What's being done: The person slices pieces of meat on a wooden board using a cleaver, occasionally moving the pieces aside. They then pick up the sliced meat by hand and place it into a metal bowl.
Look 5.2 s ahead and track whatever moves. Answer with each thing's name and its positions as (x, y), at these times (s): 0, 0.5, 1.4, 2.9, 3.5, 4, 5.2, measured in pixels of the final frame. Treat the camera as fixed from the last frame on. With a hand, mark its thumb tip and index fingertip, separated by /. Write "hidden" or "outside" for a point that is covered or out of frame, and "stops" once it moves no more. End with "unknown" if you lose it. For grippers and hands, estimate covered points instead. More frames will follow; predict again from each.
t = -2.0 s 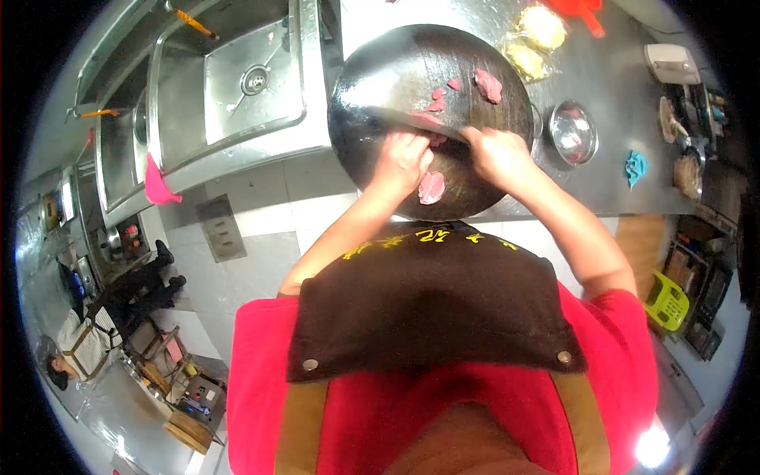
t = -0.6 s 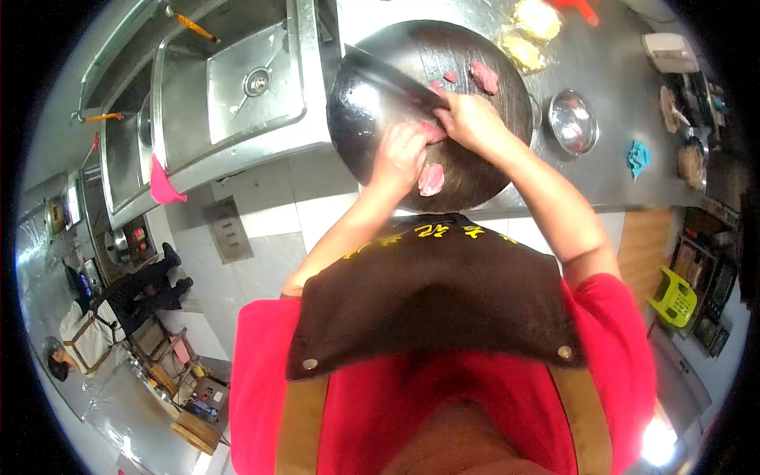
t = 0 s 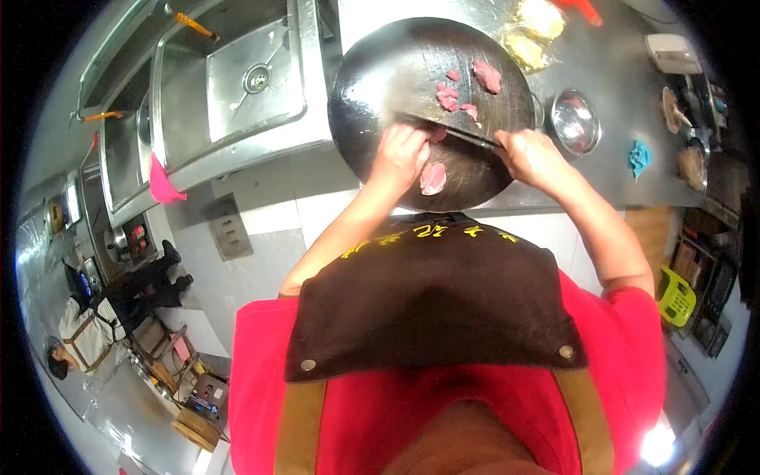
dark cleaver with patterned blade: (451, 131) (464, 115) (464, 131) (431, 114) (487, 116) (469, 143) (445, 131)
right hand: (502, 150)/(504, 147) (507, 145)/(514, 140) (513, 160)/(519, 157) (476, 141)/(480, 134) (509, 151)/(517, 159) (515, 175)/(523, 170) (489, 161)/(493, 152)

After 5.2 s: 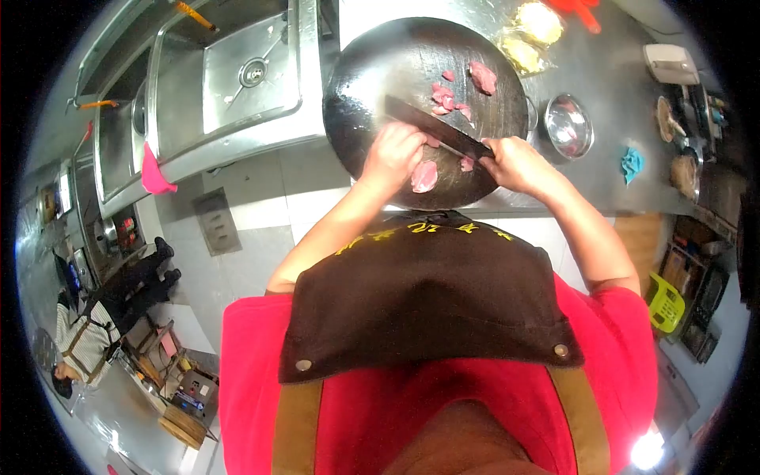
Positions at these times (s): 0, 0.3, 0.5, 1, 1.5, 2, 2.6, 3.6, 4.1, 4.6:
dark cleaver with patterned blade: (439, 131) (390, 107) (427, 125) (454, 139) (446, 117) (402, 103) (438, 134) (464, 115) (450, 136) (463, 128)
pale oval piece of raw meat: (424, 176) (424, 176) (424, 176) (424, 176) (424, 176) (424, 176) (424, 176) (427, 179) (386, 119) (407, 137)
left hand: (418, 147)/(429, 140) (420, 147)/(426, 140) (417, 147)/(424, 140) (418, 149)/(420, 141) (416, 147)/(425, 137) (416, 149)/(424, 141) (415, 148)/(416, 141) (433, 183)/(425, 174) (394, 123)/(379, 111) (405, 167)/(411, 150)
right hand: (482, 161)/(486, 153) (437, 133)/(437, 123) (472, 152)/(479, 147) (496, 169)/(502, 163) (491, 148)/(499, 143) (442, 136)/(449, 130) (481, 163)/(485, 159) (485, 148)/(490, 146) (476, 175)/(475, 174) (498, 166)/(500, 160)

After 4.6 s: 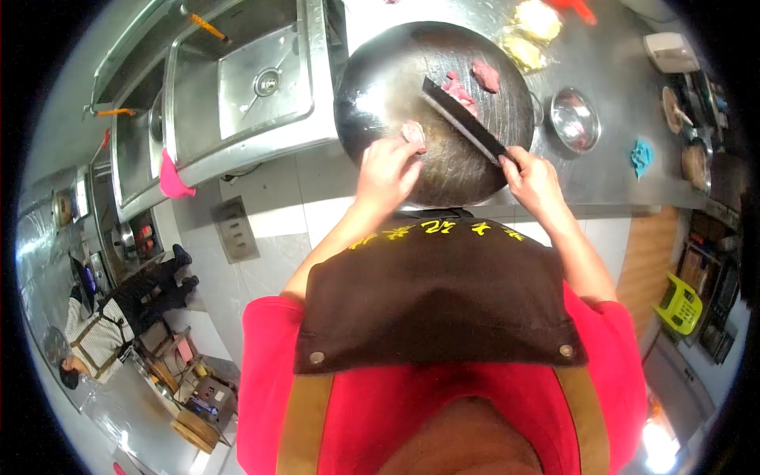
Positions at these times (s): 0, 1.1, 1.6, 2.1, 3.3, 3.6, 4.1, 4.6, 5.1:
dark cleaver with patterned blade: (467, 123) (467, 133) (463, 152) (388, 117) (499, 129) (478, 121) (462, 144) (471, 135) (429, 118)
pale oval piece of raw meat: (413, 134) (427, 140) (431, 141) (421, 149) (428, 141) (426, 129) (429, 136) (443, 134) (441, 143)
left hand: (413, 163)/(417, 146) (423, 152)/(425, 142) (423, 151)/(424, 139) (428, 161)/(430, 150) (417, 133)/(427, 120) (418, 142)/(431, 129) (430, 153)/(434, 137) (439, 149)/(447, 133) (440, 151)/(441, 140)
right hand: (503, 159)/(505, 153) (502, 175)/(502, 166) (504, 181)/(504, 172) (434, 139)/(437, 136) (526, 180)/(526, 175) (508, 167)/(508, 161) (505, 183)/(504, 168) (511, 185)/(510, 165) (477, 148)/(477, 147)

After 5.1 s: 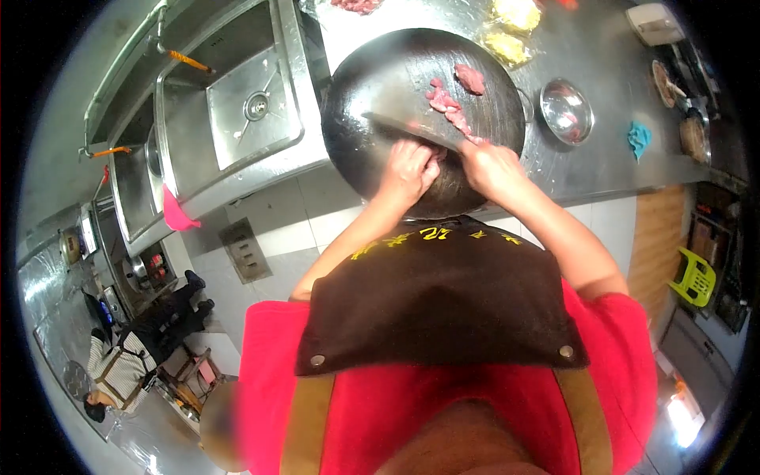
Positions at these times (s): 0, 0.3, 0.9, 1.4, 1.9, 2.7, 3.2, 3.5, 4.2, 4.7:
dark cleaver with patterned blade: (418, 131) (440, 141) (439, 142) (381, 138) (411, 145) (401, 125) (395, 145) (431, 144) (446, 166) (400, 138)
pale oval piece of raw meat: (433, 154) (429, 149) (428, 152) (422, 159) (427, 159) (427, 162) (427, 164) (426, 168) stops
left hand: (432, 163)/(432, 152) (429, 164)/(430, 155) (429, 168)/(429, 158) (427, 171)/(426, 159) (427, 171)/(428, 162) (425, 174)/(431, 164) (424, 174)/(428, 165) (421, 181)/(428, 170) stops
right hand: (469, 156)/(469, 155) (492, 165)/(485, 156) (485, 164)/(483, 156) (433, 150)/(430, 145) (466, 165)/(468, 162) (451, 150)/(456, 140) (449, 163)/(455, 158) (482, 167)/(486, 159) (491, 186)/(497, 181) (448, 165)/(458, 158)

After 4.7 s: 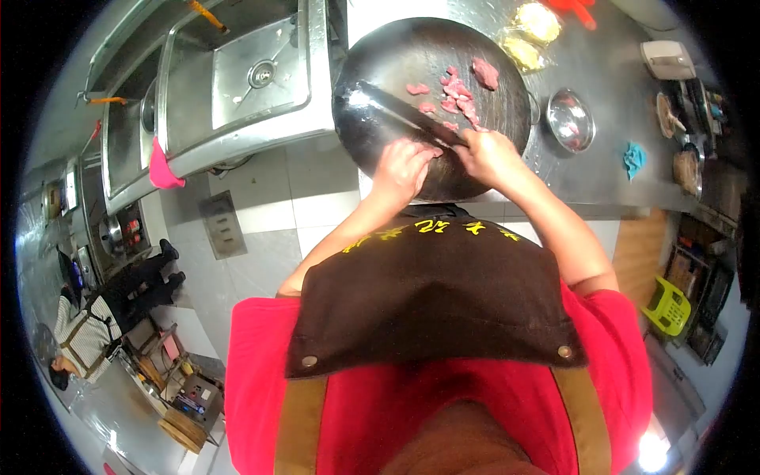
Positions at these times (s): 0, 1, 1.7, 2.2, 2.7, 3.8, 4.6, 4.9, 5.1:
dark cleaver with patterned blade: (412, 115) (473, 86) (492, 152) (485, 129) (625, 170) (481, 134) (479, 123) (495, 119) (485, 132)
dark pink chunk of raw meat: (484, 74) (484, 74) (484, 74) (484, 74) (484, 74) (442, 107) (443, 112) (454, 123) (453, 130)
bunch of raw meat slices: (460, 100) hidden (464, 135) (465, 105) (579, 127) (570, 121) stops
left hand: (424, 162)/(436, 153) (432, 79)/(453, 81) (463, 148)/(468, 123) (487, 110)/(478, 82) (588, 123)/(592, 115) (446, 117)/(450, 107) (436, 124)/(441, 108) (442, 143)/(454, 129) (446, 140)/(457, 126)
right hand: (456, 148)/(465, 143) (484, 122)/(489, 136) (496, 188)/(499, 196) (478, 167)/(478, 176) (605, 198)/(601, 203) (501, 177)/(503, 187) (511, 166)/(512, 156) (519, 165)/(521, 156) (515, 180)/(516, 165)

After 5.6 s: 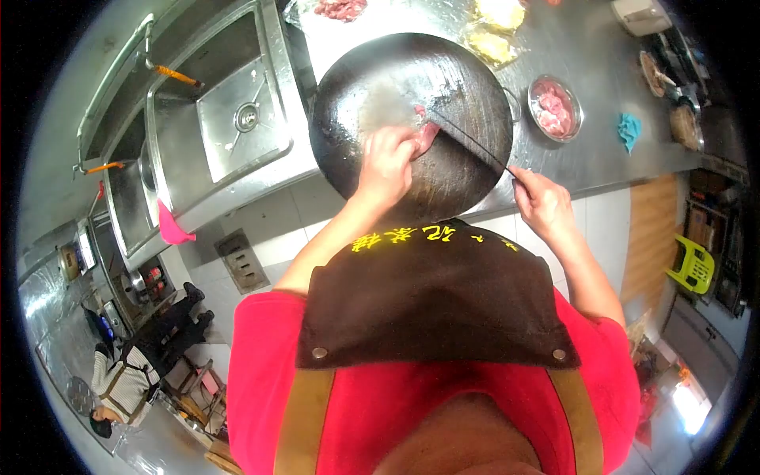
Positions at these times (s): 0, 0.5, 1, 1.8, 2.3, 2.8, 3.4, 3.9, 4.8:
dark cleaver with patterned blade: (470, 142) (468, 139) (455, 148) (457, 127) (391, 127) (388, 130) (417, 138) (444, 153) (405, 148)
dark pink chunk of raw meat: (423, 139) (425, 138) (422, 138) (421, 138) (417, 143) (417, 144) (415, 146) (413, 151) (411, 156)
left hand: (407, 156)/(417, 145) (421, 157)/(428, 143) (422, 151)/(424, 141) (417, 151)/(423, 140) (416, 156)/(418, 144) (416, 156)/(419, 140) (410, 158)/(416, 147) (408, 161)/(412, 151) (407, 170)/(413, 158)
right hand: (519, 185)/(514, 168) (523, 169)/(515, 154) (509, 178)/(503, 165) (501, 157)/(508, 154) (439, 141)/(447, 137) (437, 145)/(444, 139) (468, 156)/(474, 151) (493, 171)/(500, 166) (458, 161)/(462, 158)

